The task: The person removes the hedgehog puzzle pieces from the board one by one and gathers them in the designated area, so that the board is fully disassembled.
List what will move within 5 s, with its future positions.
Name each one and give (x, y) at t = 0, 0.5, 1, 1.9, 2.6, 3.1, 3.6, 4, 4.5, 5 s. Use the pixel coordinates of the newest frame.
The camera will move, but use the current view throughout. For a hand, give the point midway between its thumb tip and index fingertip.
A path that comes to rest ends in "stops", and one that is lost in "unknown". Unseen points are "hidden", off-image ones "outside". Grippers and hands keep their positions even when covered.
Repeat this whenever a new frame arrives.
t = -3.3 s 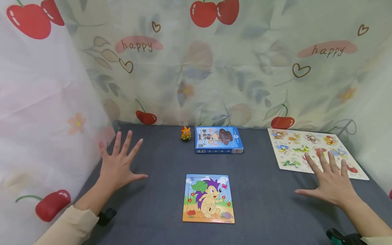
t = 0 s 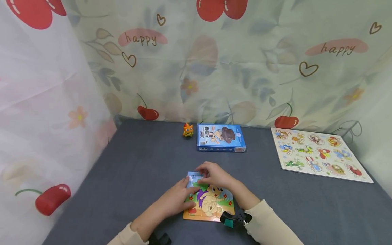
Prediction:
blue sky and green leaf puzzle piece: (196, 180) (196, 180) (196, 180) (196, 180) (196, 180) (197, 179) (204, 175) (216, 173) (232, 172) (245, 173)
right hand: (196, 175) (194, 178) (193, 179) (197, 176) (196, 176) (196, 174) (203, 168) (216, 167) (231, 165) (243, 166)

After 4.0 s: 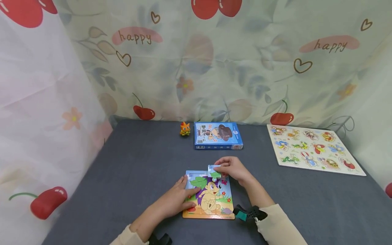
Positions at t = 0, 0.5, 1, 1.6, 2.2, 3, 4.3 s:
blue sky and green leaf puzzle piece: (214, 171) (230, 170) (243, 170) (249, 173) (249, 175) (249, 176) hidden
right hand: (214, 165) (228, 163) (240, 163) (247, 166) (247, 168) (247, 169) (221, 170)

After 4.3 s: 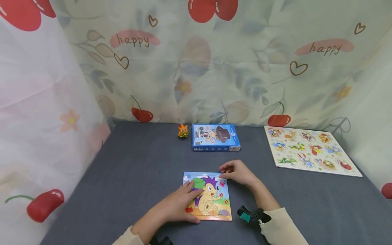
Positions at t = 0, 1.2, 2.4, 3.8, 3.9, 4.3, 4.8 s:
purple spines and green leaf puzzle piece: (206, 181) (206, 181) (206, 179) (219, 176) (221, 176) (232, 176) (243, 175)
right hand: (219, 171) (201, 177) (207, 175) (221, 170) (223, 169) (232, 168) (243, 166)

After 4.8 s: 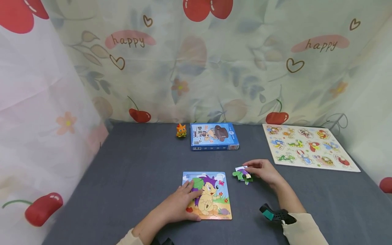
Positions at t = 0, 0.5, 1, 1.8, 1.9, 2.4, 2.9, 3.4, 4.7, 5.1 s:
purple spines and green leaf puzzle piece: (242, 174) (254, 173) (265, 174) (266, 176) stops
right hand: (242, 164) (253, 165) (264, 166) (265, 170) (265, 170) (265, 171) (265, 171) (263, 167) (215, 174) (213, 176)

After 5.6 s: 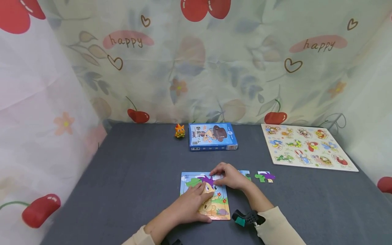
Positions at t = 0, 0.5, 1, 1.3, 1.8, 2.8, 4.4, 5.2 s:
pink butterfly puzzle piece: (216, 180) (217, 180) (216, 179) (222, 175) (236, 171) (272, 170) (285, 176) (285, 177)
right hand: (211, 177) (215, 174) (216, 173) (221, 169) (235, 164) (269, 162) (283, 170) (282, 175)

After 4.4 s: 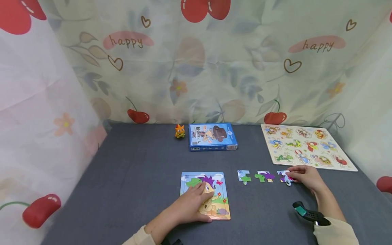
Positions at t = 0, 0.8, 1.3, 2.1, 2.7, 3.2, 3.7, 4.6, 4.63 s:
right hand: (282, 170) (282, 174) (281, 174) (272, 166) (238, 164) (207, 176) (195, 185) (196, 189) (196, 189)

